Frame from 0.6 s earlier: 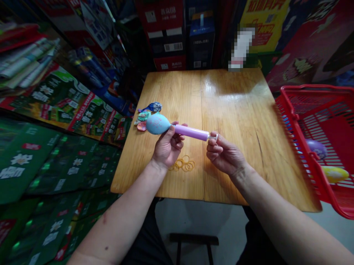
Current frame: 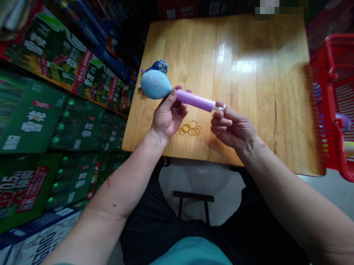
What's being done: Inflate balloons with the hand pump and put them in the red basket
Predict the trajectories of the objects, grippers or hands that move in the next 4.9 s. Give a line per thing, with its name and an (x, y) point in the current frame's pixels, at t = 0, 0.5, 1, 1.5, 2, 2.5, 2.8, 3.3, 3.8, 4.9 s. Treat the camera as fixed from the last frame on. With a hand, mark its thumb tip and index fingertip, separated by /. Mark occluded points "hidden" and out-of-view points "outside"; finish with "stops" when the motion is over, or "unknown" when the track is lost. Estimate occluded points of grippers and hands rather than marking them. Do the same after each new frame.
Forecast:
light blue patterned balloon: (155, 85) (134, 92) (149, 89) (152, 84) (160, 78) (141, 72) (160, 75) (157, 74) (153, 75) (141, 69)
purple hand pump: (195, 100) (176, 103) (189, 100) (193, 97) (202, 91) (185, 79) (202, 86) (200, 88) (198, 85) (188, 79)
left hand: (175, 90)/(179, 87) (148, 91)/(151, 85) (168, 90)/(172, 86) (173, 87)/(177, 83) (179, 79)/(181, 81) (167, 73)/(170, 72) (182, 80)/(186, 78) (178, 79)/(182, 76) (173, 77)/(178, 74) (167, 73)/(172, 72)
right hand: (219, 106)/(219, 104) (210, 105)/(207, 104) (216, 100)/(215, 100) (218, 100)/(218, 99) (231, 93)/(229, 92) (237, 87)/(235, 85) (230, 91)/(225, 90) (232, 92)/(227, 90) (236, 88)/(231, 87) (237, 86)/(237, 85)

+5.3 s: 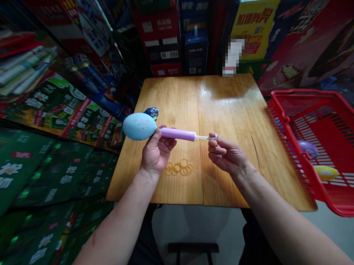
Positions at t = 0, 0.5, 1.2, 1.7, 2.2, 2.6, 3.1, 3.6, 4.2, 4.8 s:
light blue patterned balloon: (139, 127) (144, 127) (132, 125) (132, 125) (141, 126) (146, 129) (149, 128) (145, 130) (146, 128) (144, 126)
purple hand pump: (179, 134) (182, 137) (172, 132) (173, 133) (180, 136) (184, 138) stops
left hand: (159, 128)/(164, 126) (162, 130)/(167, 128) (156, 128)/(161, 126) (155, 128)/(160, 126) (160, 130)/(165, 128) (167, 134)/(172, 131) (167, 134)/(172, 131) (167, 134)/(171, 131) (167, 134)/(172, 132) (164, 131)/(169, 129)
right hand: (214, 137)/(213, 135) (209, 139)/(208, 137) (217, 136)/(215, 134) (215, 137)/(213, 135) (212, 139)/(210, 136) (208, 143)/(205, 139) (207, 143)/(204, 140) (207, 143)/(204, 141) (208, 143)/(204, 140) (212, 142)/(207, 139)

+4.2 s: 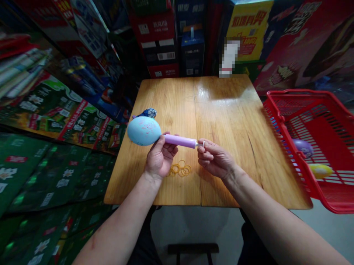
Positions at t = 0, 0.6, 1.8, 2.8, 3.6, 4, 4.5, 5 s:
light blue patterned balloon: (144, 130) (141, 128) (124, 128) (124, 127) (139, 129) (140, 133) (140, 132) (142, 130)
purple hand pump: (180, 141) (180, 139) (166, 133) (166, 134) (179, 140) stops
left hand: (164, 136)/(169, 134) (161, 133)/(166, 131) (153, 131)/(158, 128) (153, 131)/(158, 129) (160, 134)/(165, 133) (165, 137)/(169, 135) stops
right hand: (204, 144)/(201, 142) (208, 143)/(204, 140) (213, 138)/(212, 137) (212, 140)/(210, 138) (204, 143)/(202, 141) stops

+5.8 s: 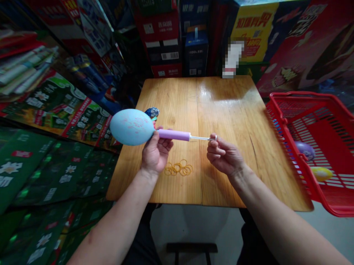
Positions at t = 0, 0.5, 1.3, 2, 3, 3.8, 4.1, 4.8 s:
light blue patterned balloon: (132, 127) (142, 128) (126, 124) (142, 124) (126, 122) (115, 119) (134, 124) (132, 197)
purple hand pump: (174, 135) (184, 141) (171, 134) (182, 140) (170, 134) (197, 140) (190, 142) (193, 143)
left hand: (159, 132)/(164, 129) (163, 134)/(167, 130) (157, 131)/(161, 128) (164, 134)/(168, 132) (156, 131)/(161, 129) (146, 128)/(149, 126) (155, 133)/(158, 131) (173, 212)/(175, 209)
right hand: (214, 140)/(213, 138) (209, 141)/(208, 140) (214, 140)/(211, 138) (208, 143)/(205, 141) (214, 140)/(211, 138) (202, 145)/(202, 144) (197, 150)/(198, 144) (175, 225)/(170, 220)

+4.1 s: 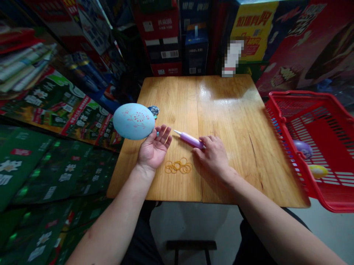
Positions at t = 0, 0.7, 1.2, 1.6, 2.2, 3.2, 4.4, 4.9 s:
light blue patterned balloon: (134, 121) (134, 193) outside outside outside outside outside outside
left hand: (155, 130)/(158, 128) (174, 207)/(176, 204) outside outside outside outside (42, 251)/(46, 252) outside
right hand: (197, 147)/(199, 141) (177, 220)/(171, 215) outside outside outside unknown

